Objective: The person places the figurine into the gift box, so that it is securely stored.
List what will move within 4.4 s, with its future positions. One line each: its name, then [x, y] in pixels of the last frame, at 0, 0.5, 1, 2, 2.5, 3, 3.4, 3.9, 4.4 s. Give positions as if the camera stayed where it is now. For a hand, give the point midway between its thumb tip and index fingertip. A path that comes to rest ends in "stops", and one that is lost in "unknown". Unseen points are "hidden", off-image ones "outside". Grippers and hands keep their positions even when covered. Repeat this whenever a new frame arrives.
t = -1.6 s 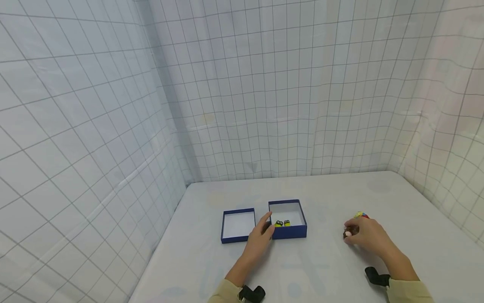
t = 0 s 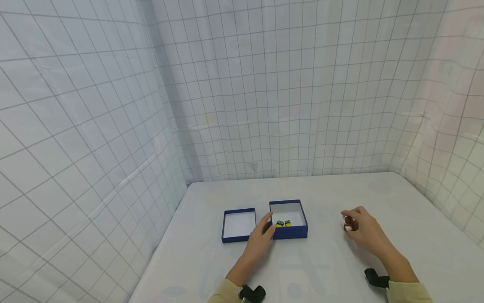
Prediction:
small brown figurine: [350, 224] [344, 223] [339, 222] [326, 218] [317, 215] [312, 214] [307, 214] [302, 215] [300, 217]
right hand: [336, 221] [329, 221] [324, 222] [311, 221] [304, 218] [301, 212] [297, 210] [292, 210] [289, 213]

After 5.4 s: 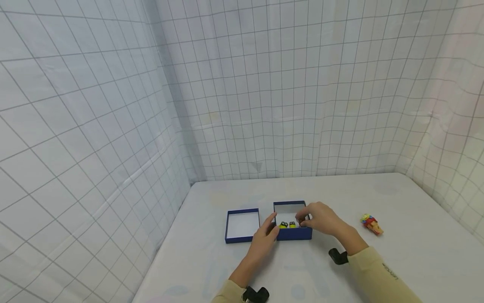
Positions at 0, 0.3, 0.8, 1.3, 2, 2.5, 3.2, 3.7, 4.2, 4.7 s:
right hand: [291, 222] [292, 222] [291, 218] [292, 213] [302, 210] [317, 211] [334, 211] [343, 212] [349, 213] [353, 214]

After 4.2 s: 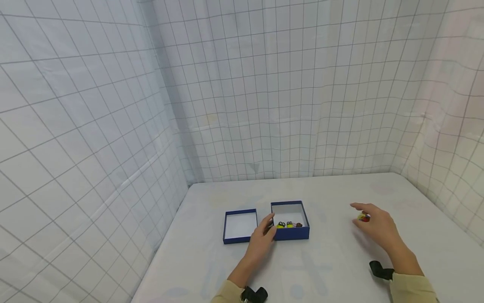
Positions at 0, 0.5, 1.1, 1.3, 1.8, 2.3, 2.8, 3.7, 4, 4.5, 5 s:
colorful yellow and red figurine: [365, 218] [365, 218] [367, 220] [367, 220] [366, 220] [362, 220] [357, 219] [350, 210] [347, 209] [338, 206] [328, 204]
right hand: [345, 212] [349, 214] [352, 220] [354, 218] [356, 220] [351, 220] [346, 219] [338, 210] [335, 208] [326, 205] [317, 203]

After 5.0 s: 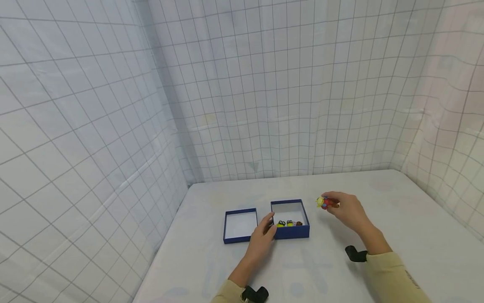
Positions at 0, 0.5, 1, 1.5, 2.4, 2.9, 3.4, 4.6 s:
colorful yellow and red figurine: [327, 203] [318, 202] [309, 202] [301, 203] [290, 207] [287, 209] [285, 212] [287, 214]
right hand: [317, 202] [308, 202] [298, 202] [291, 201] [280, 206] [278, 208] stops

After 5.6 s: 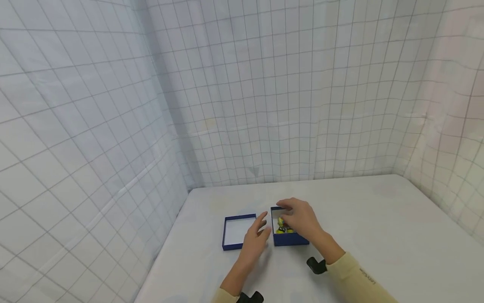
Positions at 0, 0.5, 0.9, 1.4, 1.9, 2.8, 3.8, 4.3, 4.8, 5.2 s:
blue gift box lid: [239, 231] [239, 231] [239, 231] [239, 231] [239, 231] [239, 232] [236, 226] [236, 224] [239, 221] [243, 218]
left hand: [261, 218] [248, 212] [235, 213] [219, 216] [217, 223] [217, 227] [213, 224] [213, 223] [216, 221] [220, 217]
right hand: [271, 210] [262, 213] [252, 219] [242, 225] [240, 232] [240, 232] [242, 223] [243, 222] [246, 220] [250, 216]

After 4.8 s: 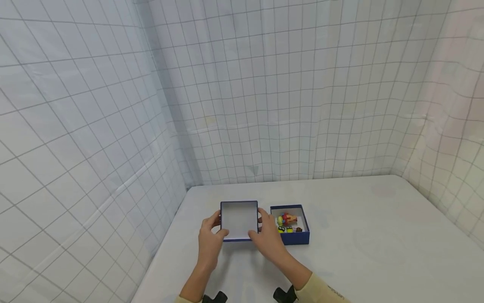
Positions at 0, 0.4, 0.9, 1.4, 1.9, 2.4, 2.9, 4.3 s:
blue gift box lid: [240, 221] [244, 217] [253, 212] [259, 207] [269, 204] [278, 203] [284, 203] [289, 208]
left hand: [216, 220] [220, 216] [229, 211] [234, 206] [243, 204] [252, 205] [257, 208] [264, 217]
right hand: [246, 219] [250, 215] [262, 209] [268, 204] [279, 200] [289, 201] [295, 203] [301, 211]

